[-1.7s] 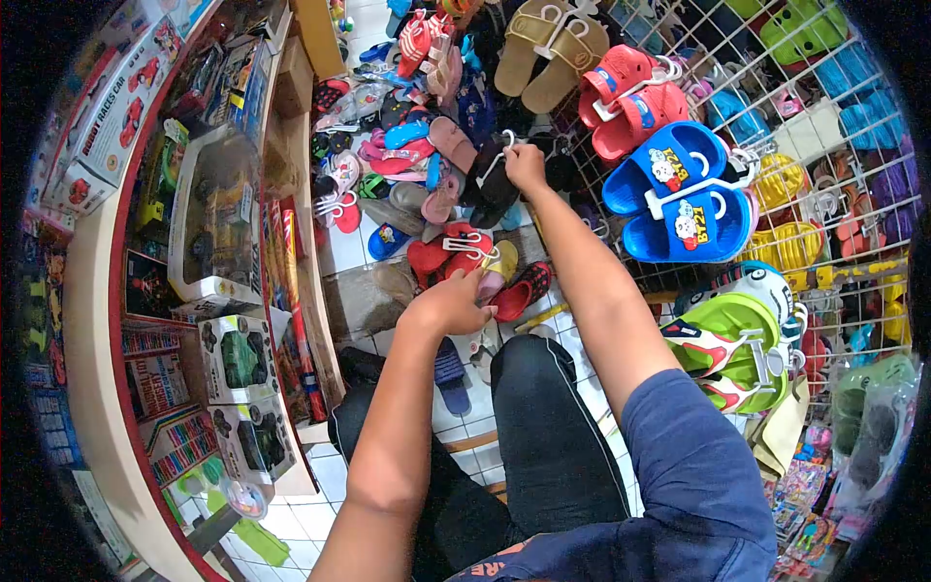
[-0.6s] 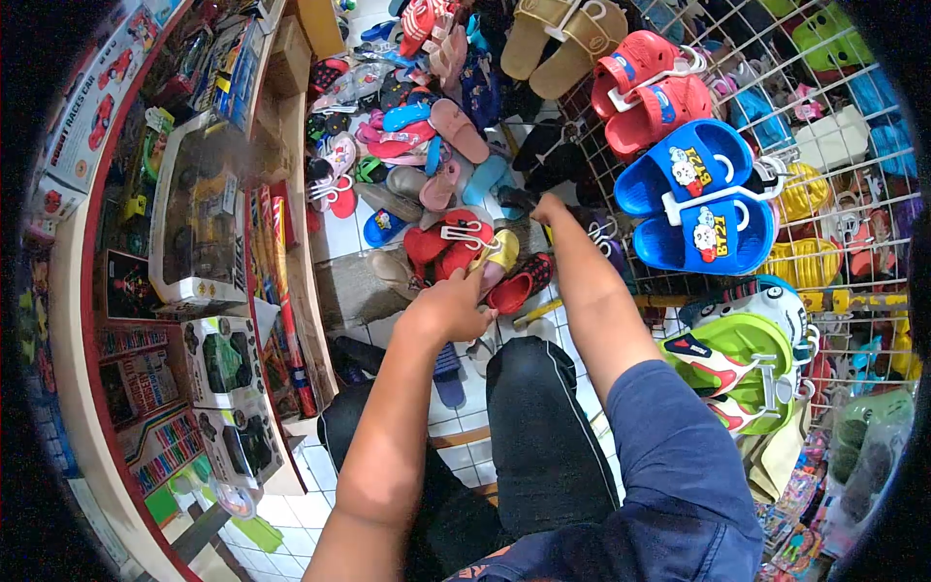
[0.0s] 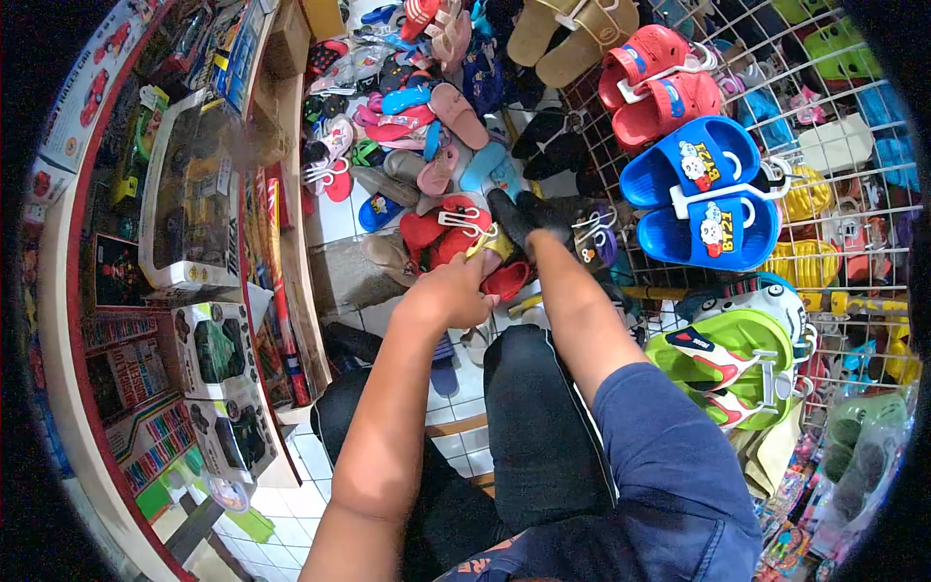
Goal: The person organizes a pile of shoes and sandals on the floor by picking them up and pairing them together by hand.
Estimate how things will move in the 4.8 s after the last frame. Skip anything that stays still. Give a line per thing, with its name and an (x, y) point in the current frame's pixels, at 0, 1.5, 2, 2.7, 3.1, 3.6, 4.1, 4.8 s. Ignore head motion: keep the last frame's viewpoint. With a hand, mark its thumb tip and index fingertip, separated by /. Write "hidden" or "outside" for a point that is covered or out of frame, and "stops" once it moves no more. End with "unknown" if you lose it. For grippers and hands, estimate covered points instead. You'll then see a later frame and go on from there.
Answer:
black shoe pair on white hanger: (524, 217) (521, 205) (481, 229) (445, 287) (427, 264) (440, 255) (452, 248) (496, 146)
left hand: (493, 302)/(483, 257) (501, 307)/(494, 254) (474, 276)/(444, 176) (446, 263)/(439, 240) (434, 229)/(421, 224) (425, 217)/(422, 211) (445, 209)/(435, 198) (441, 276)/(427, 239)
right hand: (533, 251)/(535, 245) (524, 229)/(530, 226) (505, 209)/(515, 209) (443, 239)/(443, 247) (450, 212)/(451, 188) (476, 224)/(469, 213) (470, 220)/(466, 208) (506, 119)/(510, 123)

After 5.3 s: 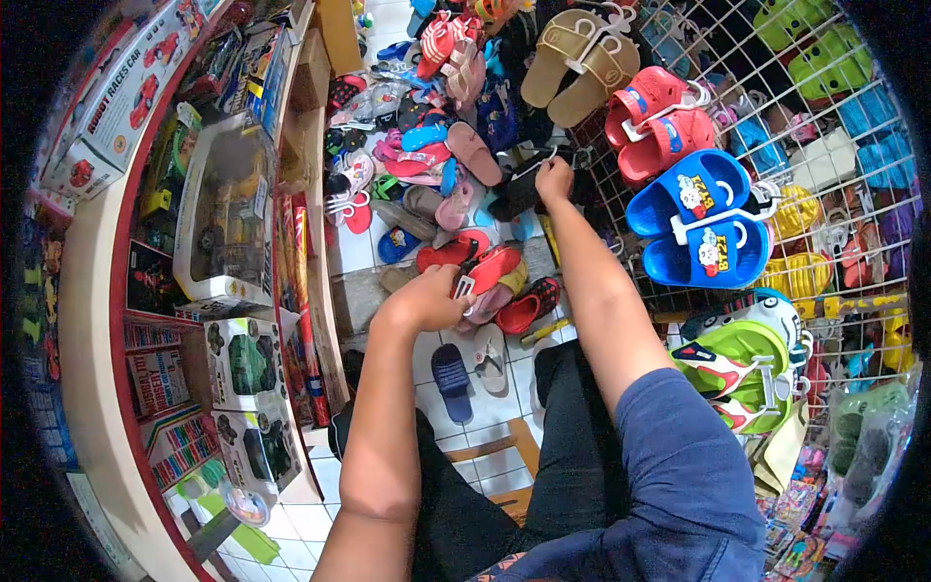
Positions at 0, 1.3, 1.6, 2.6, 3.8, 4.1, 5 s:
black shoe pair on white hanger: (524, 186) (550, 181) stops
black flat shoe: (383, 373) (383, 373) (383, 373) (387, 355) (441, 307) stops
black flat shoe: hidden hidden hidden hidden hidden (352, 194) (494, 197)
left hand: (471, 300)/(456, 278) (455, 317)/(445, 303) (467, 363)/(464, 361) (400, 363)/(374, 384) (374, 191)/(335, 168) (365, 202)/(341, 184) (459, 260)/(486, 184)
right hand: (543, 158)/(546, 162) (488, 338)/(485, 312) (501, 356)/(504, 330) (456, 317)/(464, 302) (452, 305)/(461, 294) (447, 308)/(453, 296) (473, 199)/(464, 220)

